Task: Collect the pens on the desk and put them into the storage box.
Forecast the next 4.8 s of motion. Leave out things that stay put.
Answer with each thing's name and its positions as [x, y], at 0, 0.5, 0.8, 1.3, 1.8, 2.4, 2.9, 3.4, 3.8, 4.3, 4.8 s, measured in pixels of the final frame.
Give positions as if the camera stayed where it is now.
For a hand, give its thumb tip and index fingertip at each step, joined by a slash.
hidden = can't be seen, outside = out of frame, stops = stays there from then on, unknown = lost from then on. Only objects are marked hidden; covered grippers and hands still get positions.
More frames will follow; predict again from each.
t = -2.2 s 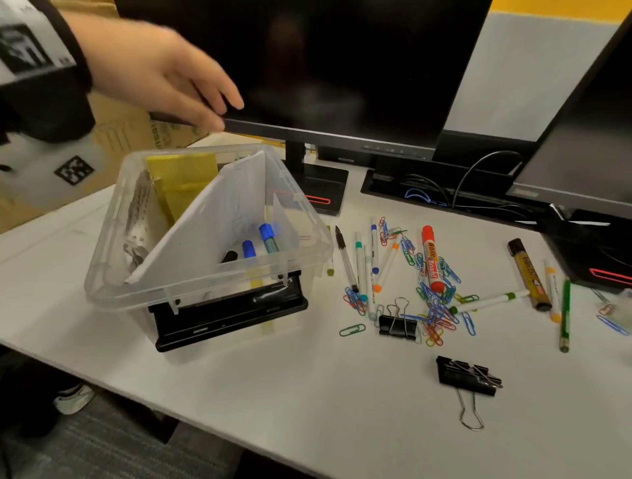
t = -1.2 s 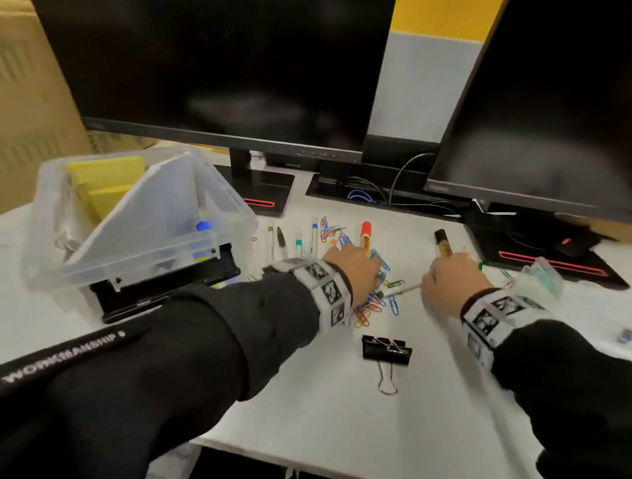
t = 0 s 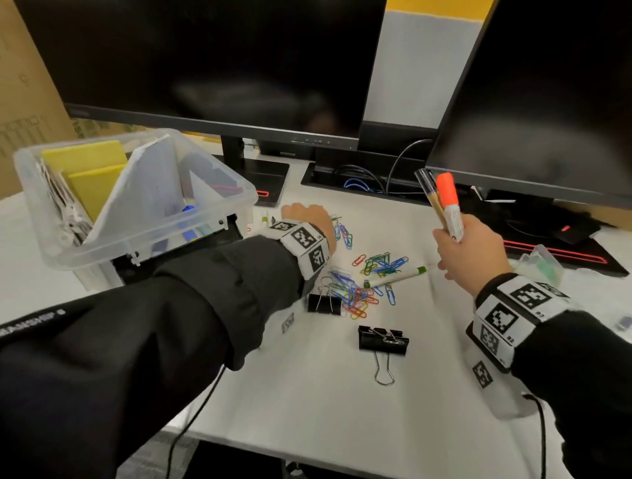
red-capped white marker: [451, 207] [440, 211] [436, 202] [429, 230] [417, 244] [432, 216] [437, 203] [440, 224] [440, 250] [441, 251] [446, 203]
gold marker with black cap: [434, 200] [426, 204] [419, 192] [440, 216] [421, 232] [418, 199] [436, 160] [448, 211] [445, 243] [440, 209] [434, 172]
white pen with green ends: [397, 277] [397, 277] [397, 277] [397, 277] [392, 280] [426, 284] [431, 286] hidden hidden hidden hidden
white pen with blue band: [341, 223] [374, 221] [397, 219] [440, 300] [433, 267] [426, 230] [438, 283] hidden hidden hidden [440, 235]
white pen with orange ends: [329, 247] [329, 247] [329, 247] [329, 247] [329, 247] [329, 247] [329, 247] [335, 227] [340, 210] [320, 214] hidden
white pen with pale teal end: [306, 337] [306, 337] [306, 337] [306, 337] [306, 337] [288, 344] [306, 322] hidden hidden hidden hidden
green pencil: [470, 269] [470, 269] [470, 269] [470, 269] [470, 269] hidden hidden hidden hidden hidden [436, 281]
white pen with yellow ends: [463, 253] [463, 253] [463, 253] [463, 253] [463, 253] [463, 253] [463, 253] [463, 253] [463, 253] [455, 203] [447, 150]
left hand: [325, 230]/[314, 221] [326, 224]/[316, 220] [393, 217]/[382, 238] [340, 255]/[307, 243] [320, 270]/[309, 261] [324, 272]/[311, 272] [320, 273]/[305, 260] [349, 232]/[332, 228] [348, 231]/[329, 229] [316, 234]/[302, 225] [314, 249]/[302, 245]
right hand: [435, 225]/[441, 222] [419, 226]/[427, 236] [405, 212]/[417, 234] [420, 254]/[425, 252] [403, 267]/[423, 272] [416, 236]/[428, 246] [419, 228]/[432, 221] [439, 250]/[454, 244] [448, 275]/[463, 271] [444, 274]/[464, 277] [427, 227]/[431, 219]

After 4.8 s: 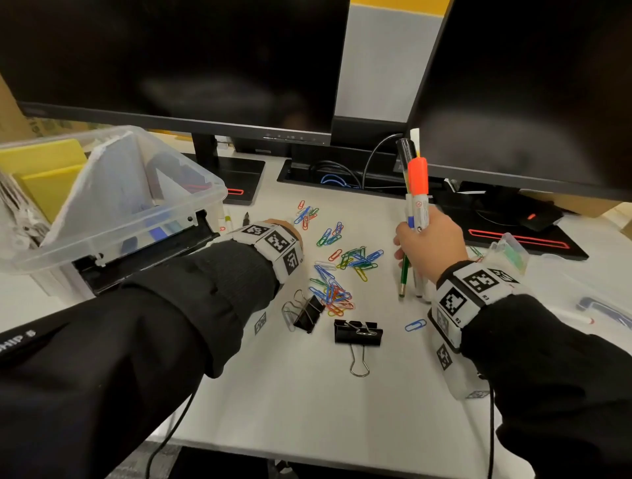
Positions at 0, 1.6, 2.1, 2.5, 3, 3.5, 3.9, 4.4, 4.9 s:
red-capped white marker: [420, 196] [412, 181] [411, 181] [425, 182] [470, 188] [468, 192] [453, 190] [485, 175] [457, 170]
gold marker with black cap: [406, 166] [426, 122] [424, 118] [435, 122] [478, 155] [494, 153] [458, 156] [510, 137] [457, 128]
white pen with green ends: hidden [382, 271] [388, 277] [393, 279] [394, 280] [381, 282] [378, 298] [389, 260] hidden
white pen with blue band: [412, 227] [487, 279] stops
white pen with orange ends: hidden [387, 205] [389, 205] [404, 196] [441, 197] [445, 201] hidden hidden hidden
white pen with pale teal end: hidden [346, 254] [346, 259] [355, 263] hidden hidden hidden hidden hidden
white pen with teal band: hidden hidden hidden hidden [386, 241] [410, 211] [407, 211] [443, 182] [374, 238]
black-tipped pen: [246, 219] [246, 219] [278, 225] [313, 232] [376, 244] [395, 227] [392, 221] [387, 212] [381, 203]
white pen with olive band: [228, 223] [228, 223] hidden hidden hidden hidden hidden hidden [415, 177]
green pencil: [404, 272] [393, 174] [394, 173] [409, 184] [428, 196] [442, 188] [430, 187] [457, 170] [423, 174]
white pen with yellow ends: [416, 143] [440, 94] [436, 95] [451, 102] [464, 126] [476, 150] [486, 168] [536, 136] [486, 100]
left hand: [290, 246]/[279, 243] [313, 228]/[306, 211] unknown
right hand: [399, 220]/[404, 211] [375, 194]/[383, 207] [377, 194]/[384, 206] [386, 198]/[393, 212] [405, 202]/[407, 215] [399, 199]/[405, 198] [386, 207]/[389, 205] [413, 186]/[424, 180] [367, 199]/[370, 194]

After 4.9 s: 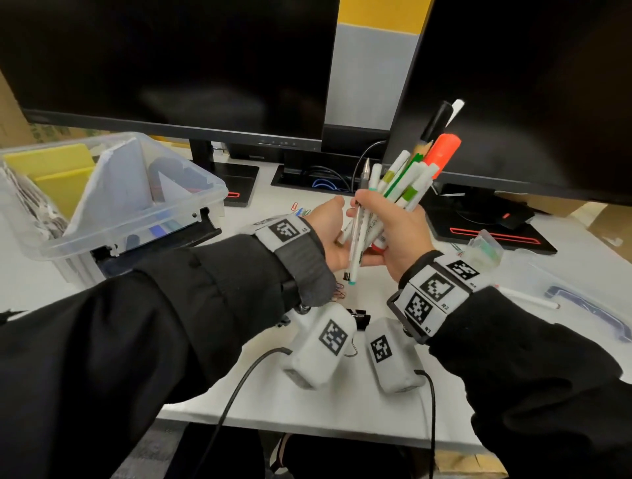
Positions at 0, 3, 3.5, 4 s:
red-capped white marker: [432, 170] hidden hidden [177, 283]

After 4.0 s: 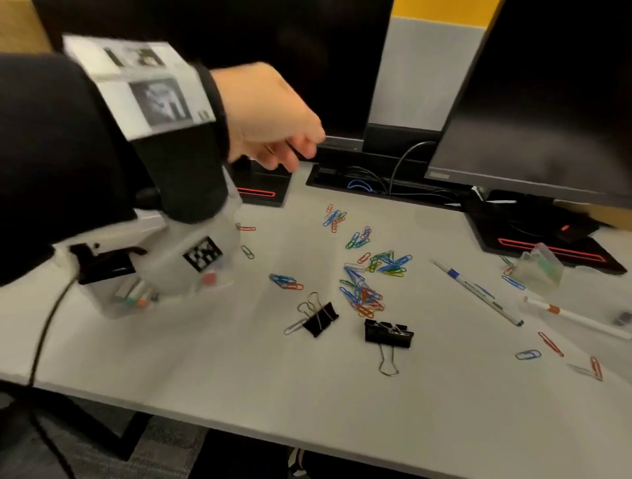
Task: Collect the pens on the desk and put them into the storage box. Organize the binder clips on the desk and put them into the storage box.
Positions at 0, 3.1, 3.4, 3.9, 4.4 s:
smaller black binder clip: [320, 319] [320, 319] [333, 312] [364, 282] [396, 254]
large black binder clip: [388, 334] [388, 334] [400, 316] [390, 314] [390, 314]

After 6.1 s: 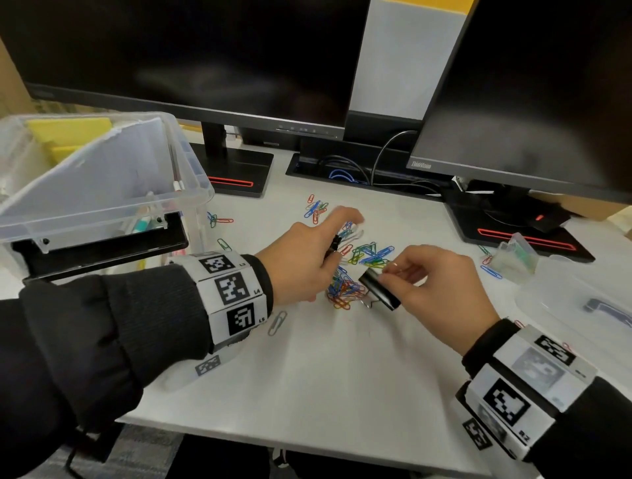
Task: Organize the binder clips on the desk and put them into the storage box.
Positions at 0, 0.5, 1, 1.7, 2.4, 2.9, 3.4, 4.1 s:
smaller black binder clip: [336, 243] [336, 240] hidden hidden hidden hidden [345, 215] hidden
large black binder clip: [379, 289] [388, 253] [386, 230] [420, 266] [379, 233] [384, 263] [409, 262] [402, 231]
left hand: [341, 248]/[360, 220] [369, 234]/[357, 242] [353, 235]/[349, 244] [345, 236]/[360, 237] [358, 227]/[354, 224] [369, 253]/[382, 241] [361, 186]/[381, 173] [407, 197]/[398, 195]
right hand: [381, 272]/[386, 275] [401, 247]/[421, 262] [422, 202]/[423, 217] [422, 244]/[406, 256] [371, 230]/[350, 229] [376, 261]/[364, 250] [396, 236]/[392, 236] [435, 182]/[382, 190]

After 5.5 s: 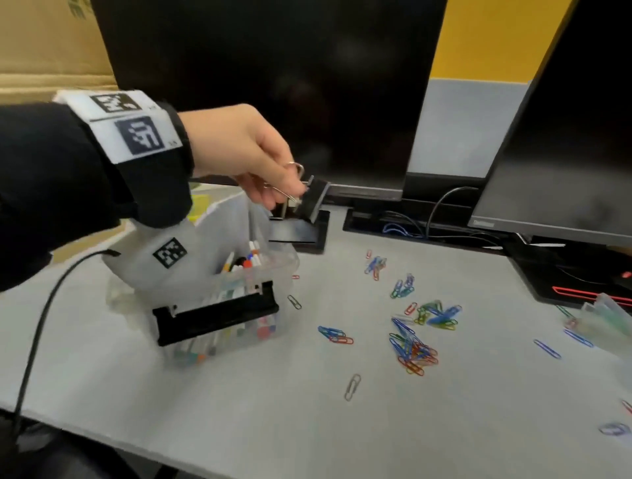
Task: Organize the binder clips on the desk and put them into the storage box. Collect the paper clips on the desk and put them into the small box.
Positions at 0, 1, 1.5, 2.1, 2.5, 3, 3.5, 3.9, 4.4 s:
small bunch of blue and red paper clips: [336, 335] [336, 335] [336, 335] [336, 335] [336, 335] [336, 335] [363, 343] [385, 349] [400, 345]
red and silver paper clips: hidden hidden hidden hidden hidden hidden hidden [526, 365] [495, 364]

